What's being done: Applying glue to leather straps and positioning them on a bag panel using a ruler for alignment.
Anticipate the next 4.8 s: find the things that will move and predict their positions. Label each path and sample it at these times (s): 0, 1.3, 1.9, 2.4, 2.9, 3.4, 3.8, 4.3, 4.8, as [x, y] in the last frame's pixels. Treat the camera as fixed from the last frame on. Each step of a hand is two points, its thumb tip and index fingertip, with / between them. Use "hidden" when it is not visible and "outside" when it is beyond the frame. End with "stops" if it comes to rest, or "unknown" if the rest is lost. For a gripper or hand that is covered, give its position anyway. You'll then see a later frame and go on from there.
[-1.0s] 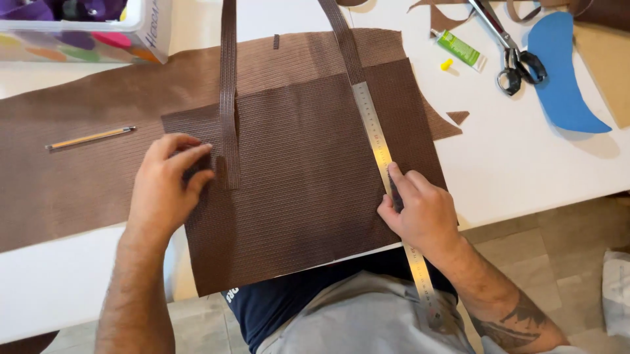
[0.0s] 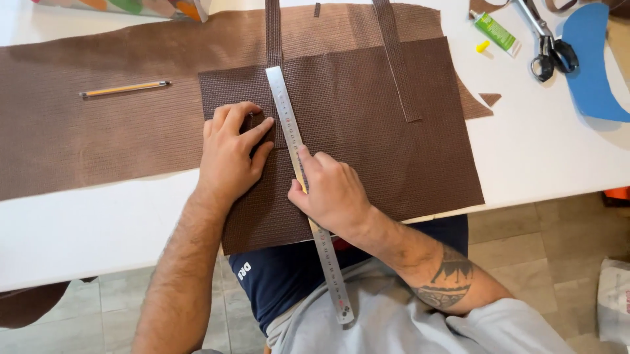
long steel ruler: [309, 195] [509, 95] hidden hidden hidden hidden hidden hidden hidden
brown textured leather handle strap: [274, 44] [307, 38] [287, 23] [171, 130] outside hidden hidden hidden hidden
left hand: [269, 143]/[271, 123] [189, 176]/[190, 175] [210, 142]/[208, 137] unknown
right hand: [296, 181]/[300, 147] [414, 81]/[419, 59] [349, 158]/[305, 94] [282, 84]/[251, 91] outside unknown

